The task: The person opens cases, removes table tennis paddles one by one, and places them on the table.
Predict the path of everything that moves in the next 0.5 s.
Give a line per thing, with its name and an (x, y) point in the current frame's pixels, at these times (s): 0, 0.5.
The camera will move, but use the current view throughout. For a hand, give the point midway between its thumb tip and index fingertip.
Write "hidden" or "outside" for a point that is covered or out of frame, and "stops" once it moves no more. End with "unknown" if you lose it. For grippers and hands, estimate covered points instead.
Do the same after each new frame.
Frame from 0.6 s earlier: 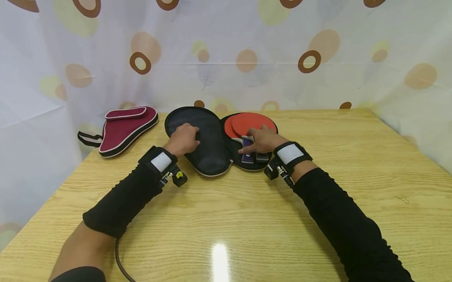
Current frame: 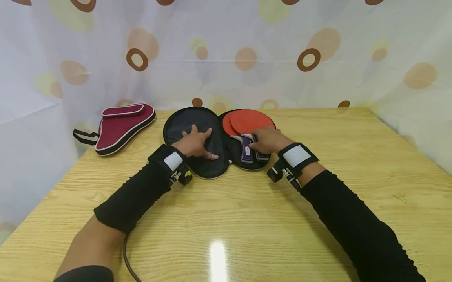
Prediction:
right hand: (255, 140) (264, 140)

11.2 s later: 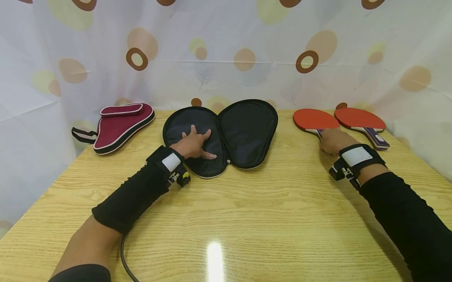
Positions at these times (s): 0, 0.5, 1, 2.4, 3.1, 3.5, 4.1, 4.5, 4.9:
black paddle case: hidden (222, 139) (221, 140) (241, 133) (240, 137) (239, 137) (240, 138) stops

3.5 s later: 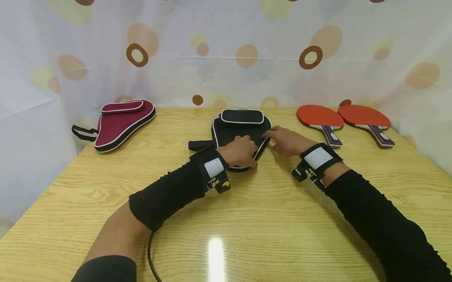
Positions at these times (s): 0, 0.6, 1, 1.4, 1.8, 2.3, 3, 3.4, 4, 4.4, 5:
black paddle case: (242, 135) (243, 136) (244, 134) (245, 134) (248, 136) (250, 139) (251, 141) (251, 142) (249, 144) stops
left hand: (260, 159) (253, 157) (244, 157) (237, 153) (232, 150) (231, 146) (232, 143) (231, 144) (227, 142) (226, 141) (232, 145)
right hand: (272, 142) (271, 147) (266, 152) (262, 155) (255, 159) (248, 161) (270, 133) (266, 136) (265, 141) (264, 141) (258, 144)

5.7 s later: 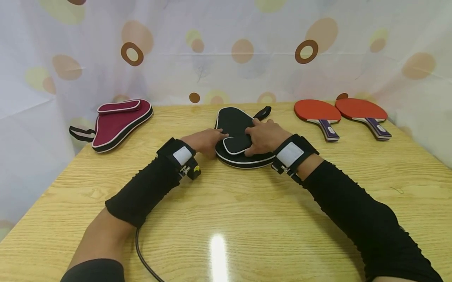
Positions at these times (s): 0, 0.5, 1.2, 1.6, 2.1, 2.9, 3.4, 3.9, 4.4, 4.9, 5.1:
black paddle case: (242, 137) (242, 136) (242, 136) (242, 136) (243, 133) (240, 126) (240, 126) (240, 126) (238, 126) (230, 127) (225, 126)
left hand: (226, 144) (231, 145) (236, 147) (235, 148) (246, 145) (244, 138) (245, 136) (255, 135) (251, 135) (240, 135) (236, 136)
right hand: (250, 143) (247, 141) (248, 140) (253, 148) (254, 145) (251, 136) (253, 135) (260, 135) (260, 136) unknown

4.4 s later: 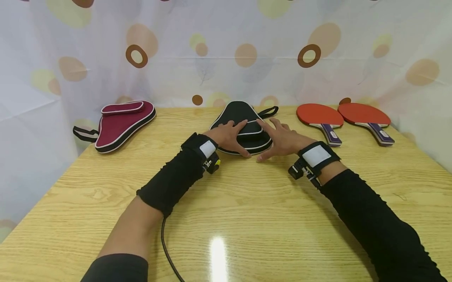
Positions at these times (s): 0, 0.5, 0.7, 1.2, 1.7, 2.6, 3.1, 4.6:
black paddle case: (240, 128) (232, 129) (227, 129) (214, 128) (201, 128) (183, 129) (176, 129) (170, 129)
left hand: (253, 137) (242, 138) (237, 138) (224, 138) (210, 137) (192, 138) (184, 137) (123, 131)

